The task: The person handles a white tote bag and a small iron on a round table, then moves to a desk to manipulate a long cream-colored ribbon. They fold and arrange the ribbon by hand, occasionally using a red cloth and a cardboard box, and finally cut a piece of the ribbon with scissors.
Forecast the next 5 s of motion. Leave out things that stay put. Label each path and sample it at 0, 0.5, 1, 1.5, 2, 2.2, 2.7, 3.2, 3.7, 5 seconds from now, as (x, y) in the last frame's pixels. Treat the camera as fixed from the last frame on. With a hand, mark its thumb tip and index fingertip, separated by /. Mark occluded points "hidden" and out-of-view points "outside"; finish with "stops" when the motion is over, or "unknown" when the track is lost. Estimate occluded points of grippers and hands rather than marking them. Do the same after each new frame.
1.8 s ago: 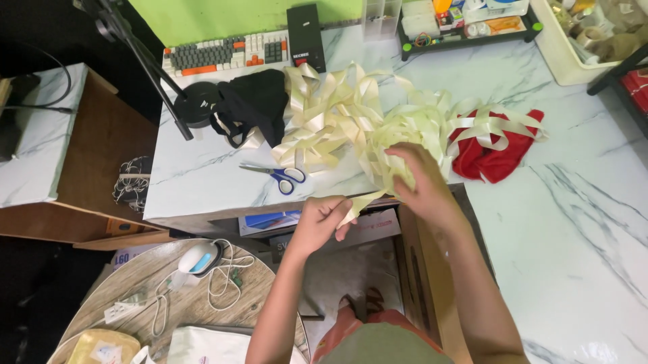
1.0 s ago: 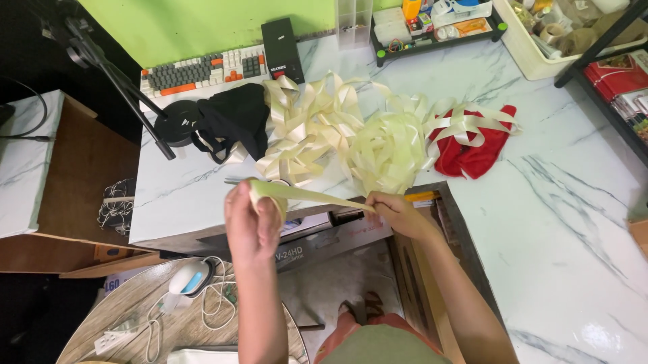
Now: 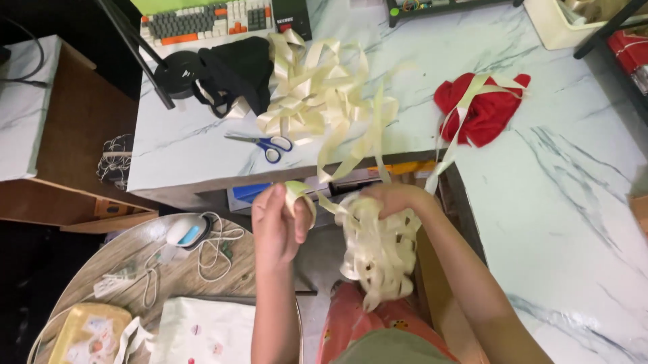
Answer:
cream satin ribbon strip: (299, 195) (330, 285) (297, 301) (344, 305) (333, 284) (321, 279) (300, 269) (329, 268) (368, 296) (366, 289)
tangled bunch of pale ribbon: (379, 245) (377, 317) stops
left hand: (276, 186)/(299, 206) (322, 270)/(341, 283) (278, 327)/(295, 295) (338, 313)/(345, 316) (316, 286)/(341, 288) (305, 279)/(326, 287) (281, 272)/(301, 288) (309, 275)/(339, 262) (357, 298)/(366, 291) (357, 298)/(367, 293)
right hand: (381, 228)/(360, 207) (343, 280)/(327, 256) (336, 334)/(325, 330) (375, 286)/(368, 277) (356, 309)/(347, 297) (365, 305)/(357, 290) (382, 269)/(369, 250) (349, 287)/(339, 277) (416, 283)/(389, 278) (410, 262)/(385, 264)

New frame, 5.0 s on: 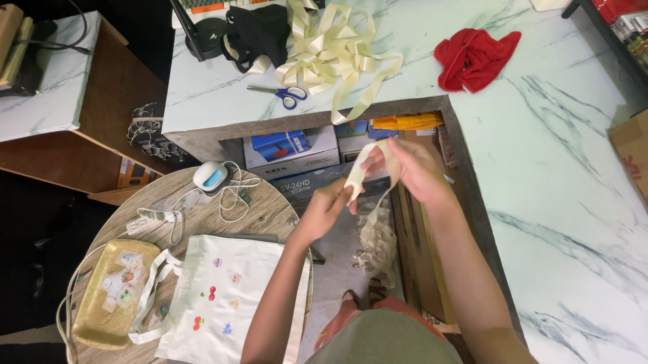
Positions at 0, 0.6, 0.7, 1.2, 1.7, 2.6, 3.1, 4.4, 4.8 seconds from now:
cream satin ribbon strip: (357, 178) (344, 182) (347, 182) (347, 181) (327, 166) (342, 183) (359, 190) (342, 194) (345, 191)
left hand: (350, 188)/(360, 191) (337, 174)/(351, 180) (339, 176)/(352, 182) (338, 174)/(350, 184) (312, 161)/(324, 147) (330, 171)/(351, 175) (354, 196)/(361, 201) (341, 185)/(346, 203) (342, 174)/(351, 191)
right hand: (392, 144)/(372, 151) (358, 191)/(345, 181) (359, 192)/(348, 177) (368, 181)/(346, 168) (357, 229)/(350, 234) (351, 197)/(347, 194) (388, 158)/(367, 164) (392, 165)/(389, 170) (350, 196)/(345, 178)

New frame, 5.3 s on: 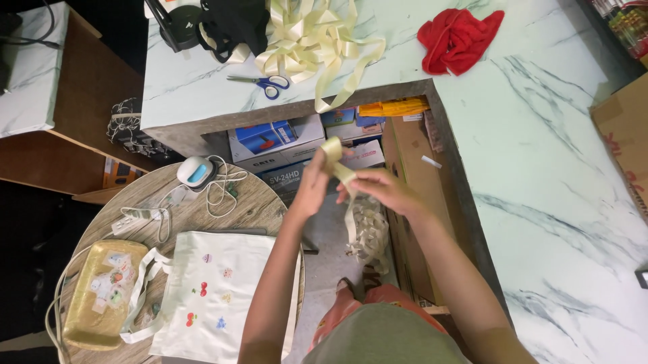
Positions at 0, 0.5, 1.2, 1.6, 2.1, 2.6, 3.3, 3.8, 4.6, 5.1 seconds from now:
cream satin ribbon strip: (335, 158) (354, 171) (336, 158) (350, 162) (343, 168) (344, 186) (331, 154) (359, 167) (377, 167) (396, 183)
left hand: (330, 157)/(347, 151) (346, 166)/(362, 174) (329, 168)/(341, 156) (344, 167)/(355, 174) (336, 156)/(349, 170) (344, 168)/(352, 183) (325, 161)/(335, 136) (356, 170)/(368, 175) (375, 178)/(376, 173) (389, 180)/(398, 182)
right hand: (352, 186)/(339, 190) (389, 140)/(363, 138) (381, 170)/(370, 172) (399, 130)/(379, 125) (360, 161)/(361, 145) (356, 174)/(349, 171) (352, 183)/(341, 187) (387, 149)/(363, 144) (388, 171)/(375, 178) (406, 195)/(399, 174)

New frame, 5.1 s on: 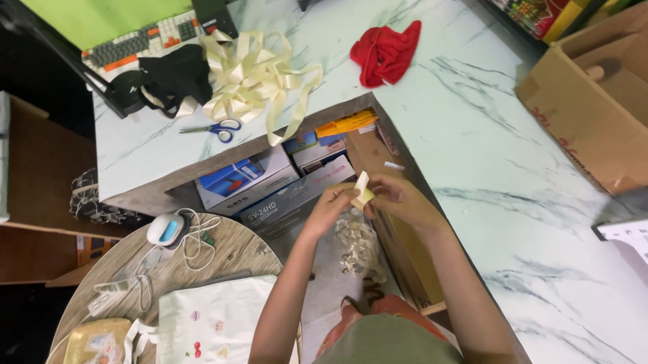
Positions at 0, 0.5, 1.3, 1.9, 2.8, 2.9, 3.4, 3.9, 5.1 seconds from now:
cream satin ribbon strip: (361, 194) (389, 198) (439, 214) (450, 225) (450, 240) (449, 243) (432, 210) stops
left hand: (355, 193)/(364, 192) (380, 198)/(388, 194) (434, 210)/(431, 209) (445, 225)/(448, 218) (448, 242)/(444, 231) (450, 245)/(447, 237) (430, 208)/(428, 208) stops
right hand: (372, 204)/(361, 185) (400, 208)/(399, 182) (442, 232)/(447, 201) (455, 230)/(459, 222) (454, 244)/(460, 233) (455, 247)/(460, 235) (484, 206)/(479, 198) (470, 210)/(465, 207) (466, 195)/(469, 193)

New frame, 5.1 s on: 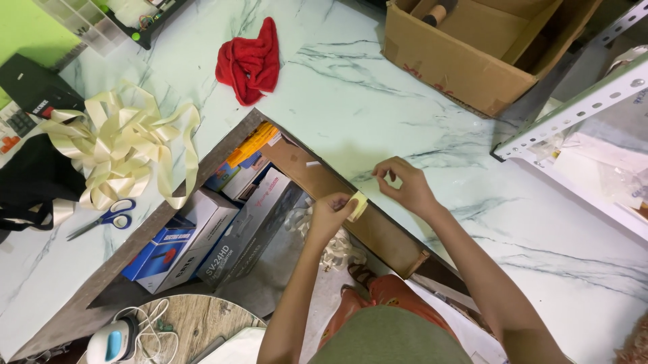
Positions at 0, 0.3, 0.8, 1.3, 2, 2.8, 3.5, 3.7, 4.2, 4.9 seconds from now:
cream satin ribbon strip: (356, 206) (361, 207) (353, 208) (353, 202) (352, 200) (337, 198) (345, 210) (351, 204) (348, 206) (346, 211)
left hand: (355, 201)/(355, 204) (361, 203)/(362, 204) (351, 201)/(353, 202) (350, 198)/(353, 198) (346, 192)/(353, 196) (336, 199)/(334, 197) (347, 219)/(342, 213) (345, 211)/(339, 200) (340, 211)/(336, 196) (336, 215)/(332, 196)
right hand: (379, 179)/(380, 176) (371, 201)/(371, 196) (376, 205)/(377, 203) (386, 188)/(389, 187) (372, 213)/(373, 209) (368, 223)/(374, 221) (358, 215)/(375, 211) (360, 212)/(376, 211) (359, 210)/(374, 213) (361, 211)/(377, 216)

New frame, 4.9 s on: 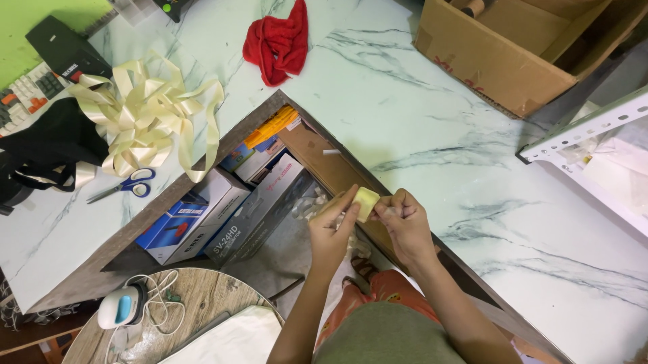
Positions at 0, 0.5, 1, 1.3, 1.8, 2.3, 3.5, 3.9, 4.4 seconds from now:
cream satin ribbon strip: (366, 203) (368, 224) (370, 230) (368, 233) (371, 236) (372, 236) (357, 212) stops
left hand: (356, 206)/(353, 187) (359, 218)/(361, 193) (361, 225)/(362, 210) (367, 230)/(364, 212) (380, 253)/(371, 225) (381, 248)/(374, 226) (363, 218)/(356, 220) (366, 224)/(358, 228) (354, 225)/(338, 232)
right hand: (380, 204)/(396, 211) (374, 236)/(396, 212) (373, 236)/(400, 218) (377, 227)/(396, 216) (379, 231)/(400, 219) (383, 231)/(406, 219) (378, 216)/(373, 217) (374, 219)/(376, 221) (368, 223)/(371, 222)

